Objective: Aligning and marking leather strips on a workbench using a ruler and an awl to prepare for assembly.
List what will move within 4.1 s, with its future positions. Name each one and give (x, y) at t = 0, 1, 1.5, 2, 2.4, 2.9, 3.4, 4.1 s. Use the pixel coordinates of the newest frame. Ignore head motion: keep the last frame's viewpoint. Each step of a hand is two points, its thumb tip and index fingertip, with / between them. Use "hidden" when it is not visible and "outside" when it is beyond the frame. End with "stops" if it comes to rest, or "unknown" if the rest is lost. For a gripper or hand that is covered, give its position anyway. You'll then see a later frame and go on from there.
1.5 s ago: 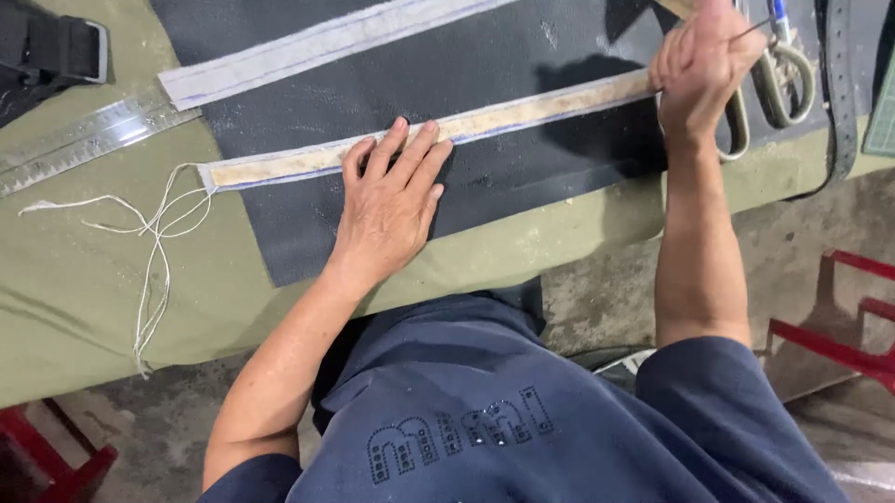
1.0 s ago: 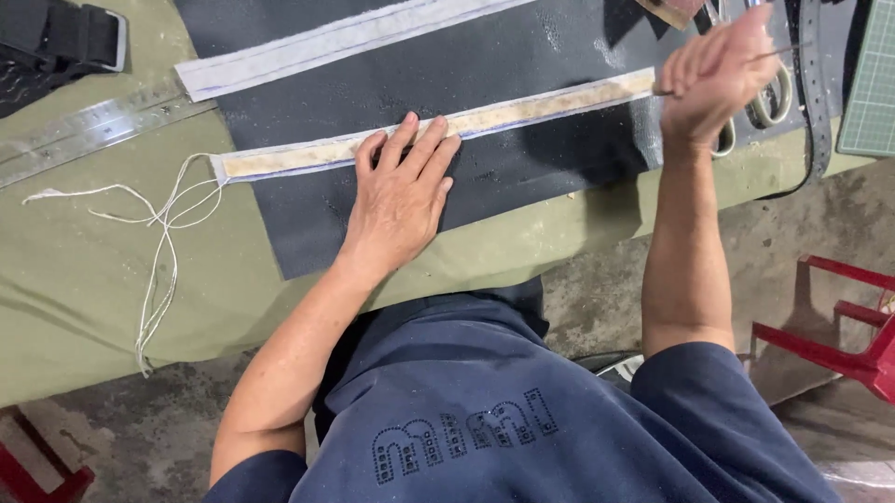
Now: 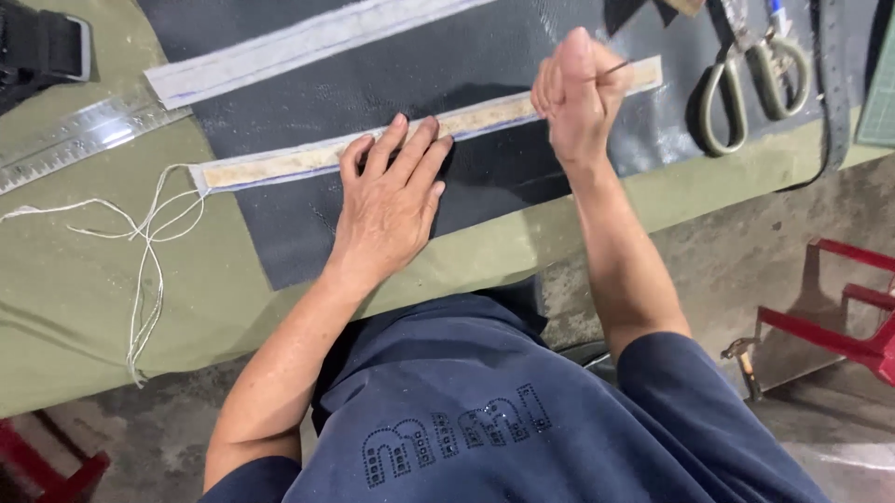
awl with wooden handle: (587, 84) (672, 67) (679, 61) (625, 71) (574, 81) (553, 86) (546, 88) (511, 90)
right hand: (578, 41)/(562, 102) (677, 10)/(649, 78) (680, 18)/(665, 70) (635, 25)/(602, 87) (566, 39)/(560, 93) (539, 52)/(541, 95) (523, 45)/(534, 108) (492, 53)/(500, 101)

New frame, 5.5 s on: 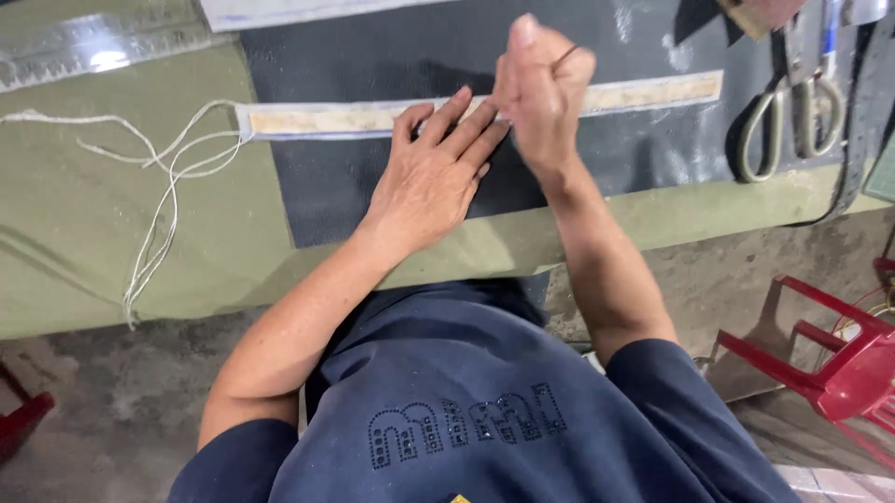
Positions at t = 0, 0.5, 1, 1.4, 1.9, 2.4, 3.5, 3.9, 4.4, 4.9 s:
awl with wooden handle: (544, 78) (550, 84) (579, 81) (541, 81) (571, 70) (549, 74) (500, 83) (473, 84) (461, 80) (444, 90)
left hand: (483, 161)/(503, 119) (450, 169)/(461, 125) (449, 168)/(460, 125) (448, 168)/(458, 125) (447, 167)/(456, 126) (447, 166)/(455, 125) (451, 169)/(459, 127) (415, 181)/(414, 137) stops
right hand: (523, 21)/(523, 99) (528, 36)/(530, 106) (552, 56)/(551, 106) (512, 38)/(519, 97) (548, 27)/(541, 101) (522, 44)/(522, 104) (468, 39)/(482, 106) (435, 42)/(455, 115) (419, 35)/(453, 109) (393, 53)/(435, 115)

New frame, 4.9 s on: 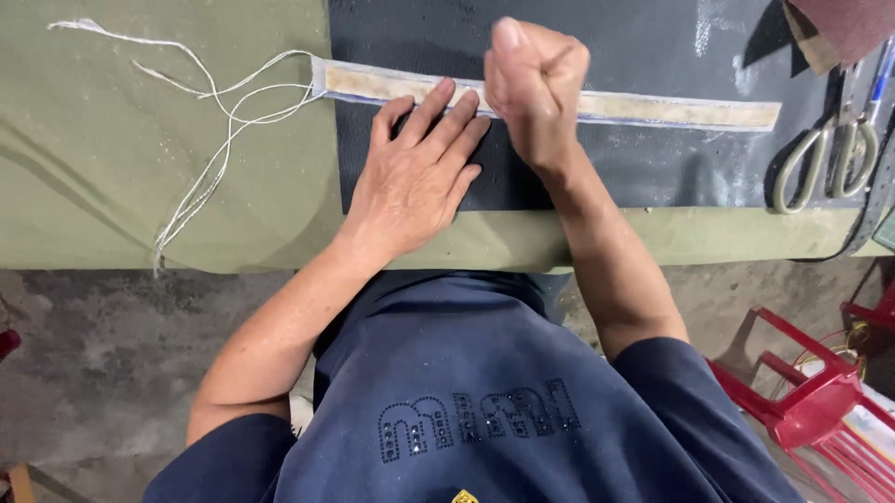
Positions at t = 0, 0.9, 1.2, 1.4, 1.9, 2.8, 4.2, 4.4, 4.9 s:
awl with wooden handle: (538, 73) (673, 83) (506, 72) (604, 79) (572, 83) (524, 70) (437, 71) (361, 55) (344, 41)
left hand: (477, 163)/(484, 119) (475, 166)/(481, 122) (450, 160)/(437, 101) (449, 161)/(437, 106) (431, 150)/(429, 104) (394, 155)/(380, 110) (391, 152)/(380, 110) (397, 157)/(379, 102) (400, 158)/(373, 104)
right hand: (500, 25)/(519, 97) (679, 32)/(645, 107) (463, 28)/(484, 100) (588, 31)/(581, 104) (546, 40)/(547, 109) (503, 25)/(503, 100) (390, 39)/(430, 112) (304, 34)/(365, 88) (280, 16)/(344, 80)

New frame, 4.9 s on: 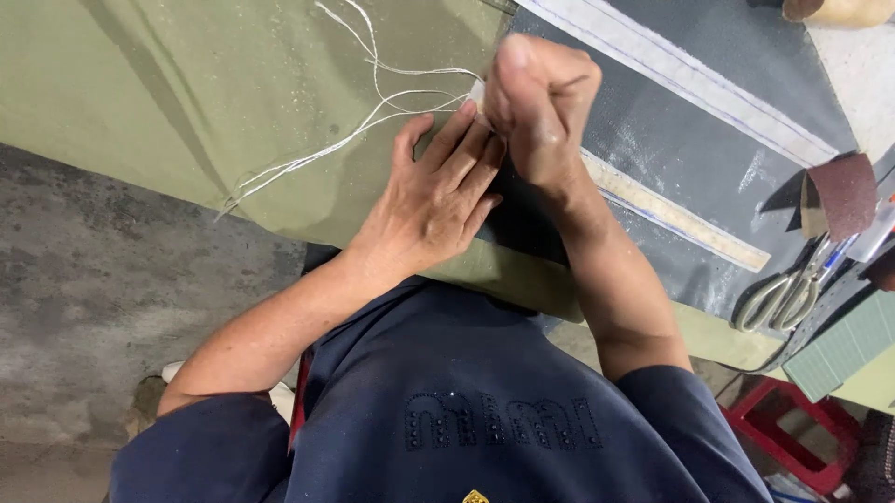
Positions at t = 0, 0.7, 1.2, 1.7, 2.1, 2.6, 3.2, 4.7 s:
awl with wooden handle: (545, 95) (561, 107) (534, 102) (526, 111) (520, 119) (548, 101) (530, 95) (542, 107)
left hand: (497, 192)/(501, 139) (500, 194)/(502, 135) (477, 174)/(477, 134) (474, 175)/(472, 134) (469, 171)/(468, 134) (474, 175)/(464, 143) (471, 172)/(468, 136) (477, 172)/(483, 134)
right hand: (504, 51)/(518, 122) (532, 66)/(535, 135) (501, 60)/(516, 134) (492, 67)/(511, 135) (490, 78)/(506, 142) (519, 67)/(535, 127) (496, 60)/(503, 116) (509, 63)/(520, 131)

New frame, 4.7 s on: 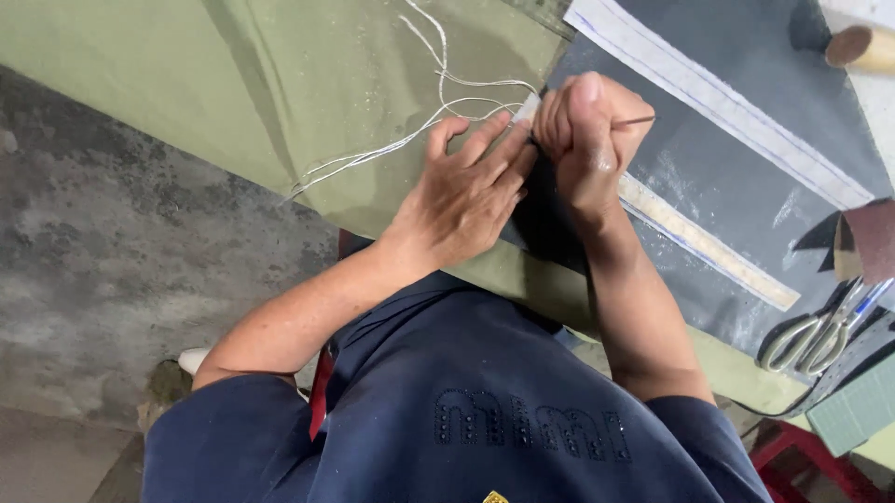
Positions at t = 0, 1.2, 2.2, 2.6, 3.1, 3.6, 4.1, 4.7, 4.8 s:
awl with wooden handle: (598, 124) (571, 94) (626, 131) (750, 193) (738, 222) (730, 229) (765, 220) (787, 251) (809, 263)
left hand: (524, 184)/(534, 148) (511, 174)/(533, 145) (526, 185)/(530, 156) (540, 195)/(541, 163) (585, 217)/(592, 149) (580, 221)/(596, 158) (617, 251)/(640, 188) (628, 254)/(650, 190) (628, 251)/(648, 188)
right hand: (574, 81)/(573, 146) (577, 52)/(559, 114) (588, 98)/(605, 143) (732, 134)/(694, 200) (705, 177)/(675, 227) (693, 178)/(663, 235) (711, 175)/(691, 224) (756, 206)/(702, 250) (776, 216)/(731, 257)

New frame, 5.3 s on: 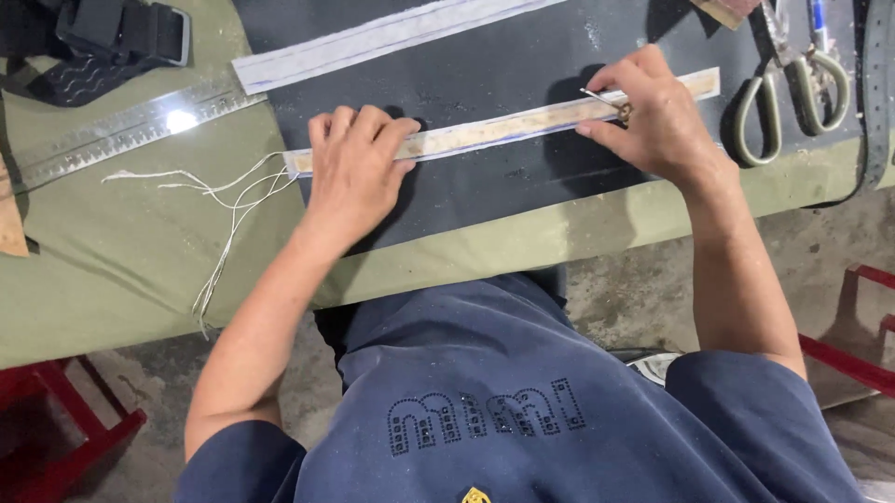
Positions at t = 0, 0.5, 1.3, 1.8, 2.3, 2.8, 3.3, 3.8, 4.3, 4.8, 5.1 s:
stitched leather strip with white backing and loose threads: (506, 129) (493, 133) (505, 116) (509, 117) (509, 114) (515, 111) (497, 120) (494, 130) stops
awl with wooden handle: (622, 110) (648, 102) (503, 168) (577, 144) (614, 140) (686, 90) (608, 43) stops
left hand: (404, 159)/(411, 129) (366, 156)/(367, 147) (451, 203)/(422, 126) (320, 169)/(290, 132) (418, 137)/(411, 110) (410, 131)/(408, 109) (398, 139)/(406, 112) (416, 157)/(409, 131) (414, 142)/(411, 128) (414, 140)/(410, 145) (400, 124)/(407, 133)
right hand: (585, 129)/(595, 87) (623, 112)/(630, 101) (499, 154)/(473, 126) (579, 143)/(564, 108) (614, 143)/(610, 99) (674, 85)/(679, 78) (504, 82)/(502, 50) (432, 141)/(417, 126) (436, 139)/(435, 125) (434, 137)/(434, 137) (433, 131)/(426, 124)

